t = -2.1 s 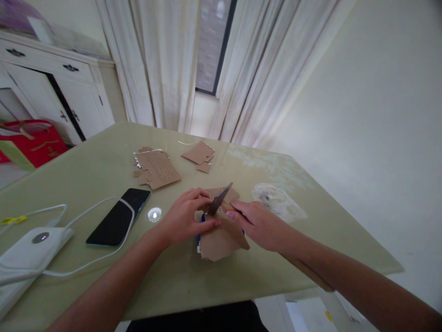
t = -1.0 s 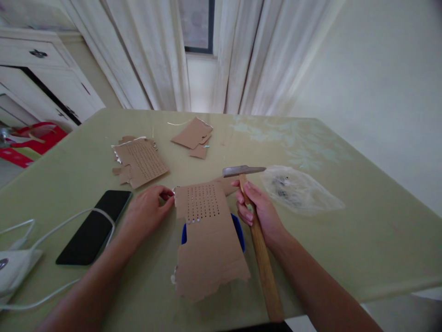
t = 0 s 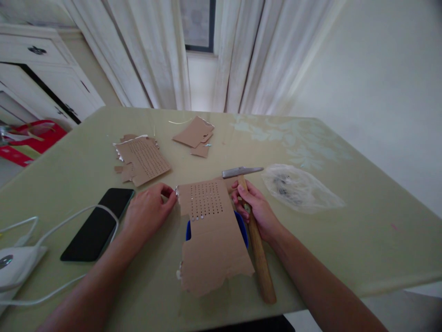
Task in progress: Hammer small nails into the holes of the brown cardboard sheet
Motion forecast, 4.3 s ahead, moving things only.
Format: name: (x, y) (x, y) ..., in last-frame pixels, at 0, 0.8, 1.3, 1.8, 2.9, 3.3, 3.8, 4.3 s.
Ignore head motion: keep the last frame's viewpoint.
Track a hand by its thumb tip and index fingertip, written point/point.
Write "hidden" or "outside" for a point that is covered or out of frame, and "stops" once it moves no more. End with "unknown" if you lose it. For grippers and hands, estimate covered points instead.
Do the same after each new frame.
wooden-handled hammer: (253, 231) (250, 234) (251, 235) (250, 235) (305, 282) (319, 322) (315, 317) (306, 315)
small metal nail: hidden (193, 210) (202, 213) (202, 214) (212, 207) stops
left hand: (173, 193)/(170, 197) (188, 211)/(191, 207) (197, 214)/(201, 215) (198, 214)/(203, 215) (207, 214)/(209, 214) (208, 213)/(209, 214) (208, 214)/(210, 215) (210, 219)/(211, 212)
right hand: (236, 185)/(234, 188) (232, 189)/(231, 197) (230, 191)/(231, 201) (229, 191)/(231, 201) (244, 209)/(246, 230) (226, 214)/(247, 247) (222, 215)/(242, 249) (221, 215)/(240, 247)

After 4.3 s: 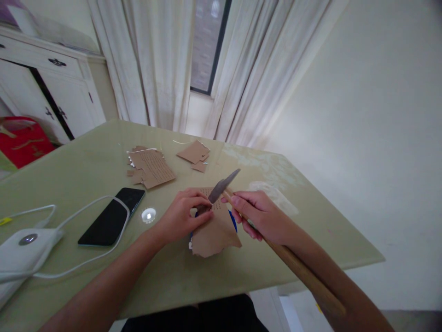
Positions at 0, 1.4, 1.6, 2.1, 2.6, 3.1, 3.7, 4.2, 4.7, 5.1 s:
wooden-handled hammer: (272, 242) (251, 227) (250, 228) (250, 228) (247, 229) (244, 231) (243, 230) (242, 230) (243, 230) (248, 226)
small metal nail: (213, 208) (204, 215) (204, 215) (204, 215) (204, 215) hidden hidden hidden hidden hidden
small metal nail: hidden hidden hidden hidden (204, 202) (211, 207) stops
left hand: (212, 213)/(212, 209) (178, 201)/(175, 204) (177, 203)/(174, 205) (177, 199)/(173, 203) (198, 201)/(199, 200) (206, 209)/(209, 208) (207, 209)/(208, 209) (206, 209)/(209, 209) (209, 210)/(210, 212) (210, 209)/(211, 211)
right hand: (229, 198)/(238, 220) (234, 188)/(226, 190) (234, 188)/(225, 191) (233, 188)/(224, 191) (231, 190)/(222, 192) (229, 191)/(220, 195) (227, 190)/(224, 202) (227, 190)/(225, 204) (227, 190)/(224, 206) (235, 187)/(228, 192)

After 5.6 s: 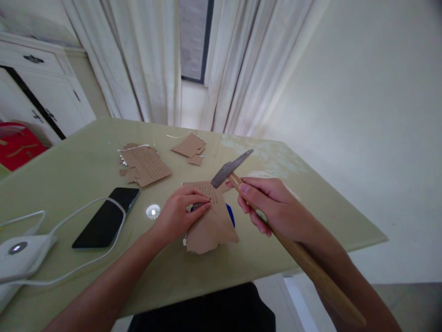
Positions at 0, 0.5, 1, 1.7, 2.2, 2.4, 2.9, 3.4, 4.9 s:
wooden-handled hammer: (282, 236) (274, 242) (273, 243) (255, 213) (250, 222) (242, 227) (238, 229) stops
small metal nail: hidden hidden hidden hidden hidden (174, 187) (203, 202) (208, 204) (209, 206)
left hand: (209, 203)/(211, 204) (209, 203)/(211, 205) (209, 204)/(210, 205) (184, 181)/(184, 181) (175, 196)/(174, 200) (170, 188)/(169, 191) (197, 201)/(198, 202) (204, 202)/(205, 205) (204, 206)/(208, 208)
right hand: (236, 189)/(245, 213) (227, 195)/(238, 216) (227, 195)/(237, 216) (236, 175)/(227, 181) (232, 183)/(225, 187) (229, 185)/(221, 191) (222, 191)/(216, 197) (221, 192)/(215, 198) (221, 191)/(220, 201)

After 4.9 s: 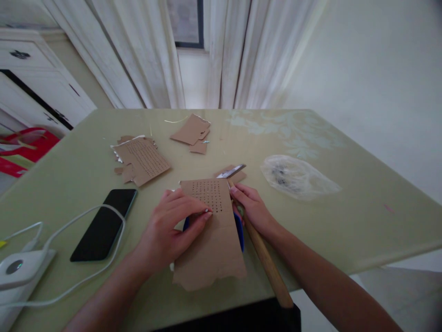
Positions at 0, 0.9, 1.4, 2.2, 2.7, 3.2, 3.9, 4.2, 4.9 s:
wooden-handled hammer: (253, 235) (330, 323) outside (315, 305) (278, 220) (270, 225) (266, 225) stops
small metal nail: hidden hidden hidden hidden hidden hidden hidden (164, 172) (216, 206)
left hand: (205, 212)/(210, 215) (212, 210)/(215, 212) (214, 210)/(216, 212) (222, 223)/(219, 200) (162, 177)/(168, 172) (179, 201)/(183, 198) (178, 195)/(178, 197) (166, 174)/(163, 175) (212, 204)/(212, 205)
right hand: (228, 188)/(228, 198) (239, 216)/(256, 249) (236, 218)/(256, 254) (226, 218)/(243, 247) (250, 168)/(236, 170) (244, 175)/(235, 177) (240, 176)/(231, 179) stops

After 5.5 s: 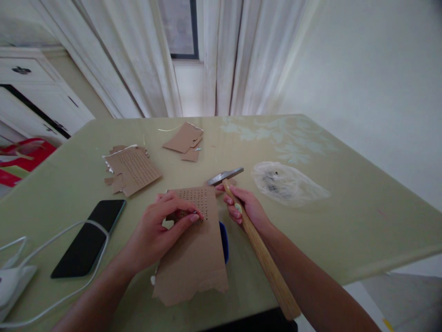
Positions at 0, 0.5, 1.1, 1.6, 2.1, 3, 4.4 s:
wooden-handled hammer: (254, 239) (254, 238) (254, 238) (255, 239) (314, 298) outside (260, 225)
perforated brown cardboard sheet: (191, 240) (191, 240) (192, 240) (193, 239) (200, 232) (203, 227) (198, 235)
small metal nail: (200, 217) (200, 216) (201, 217) (206, 218) (212, 208) (214, 205) (206, 218)
left hand: (195, 213)/(198, 216) (195, 214)/(197, 216) (195, 214)/(198, 216) (200, 218)/(202, 222) (205, 218)/(207, 220) (208, 218)/(209, 219) (172, 197)/(173, 195)
right hand: (228, 186)/(218, 187) (227, 186)/(218, 188) (226, 187)/(217, 189) (226, 187)/(217, 190) (235, 211)/(242, 232) (225, 219)/(241, 253) (235, 177)/(228, 179)

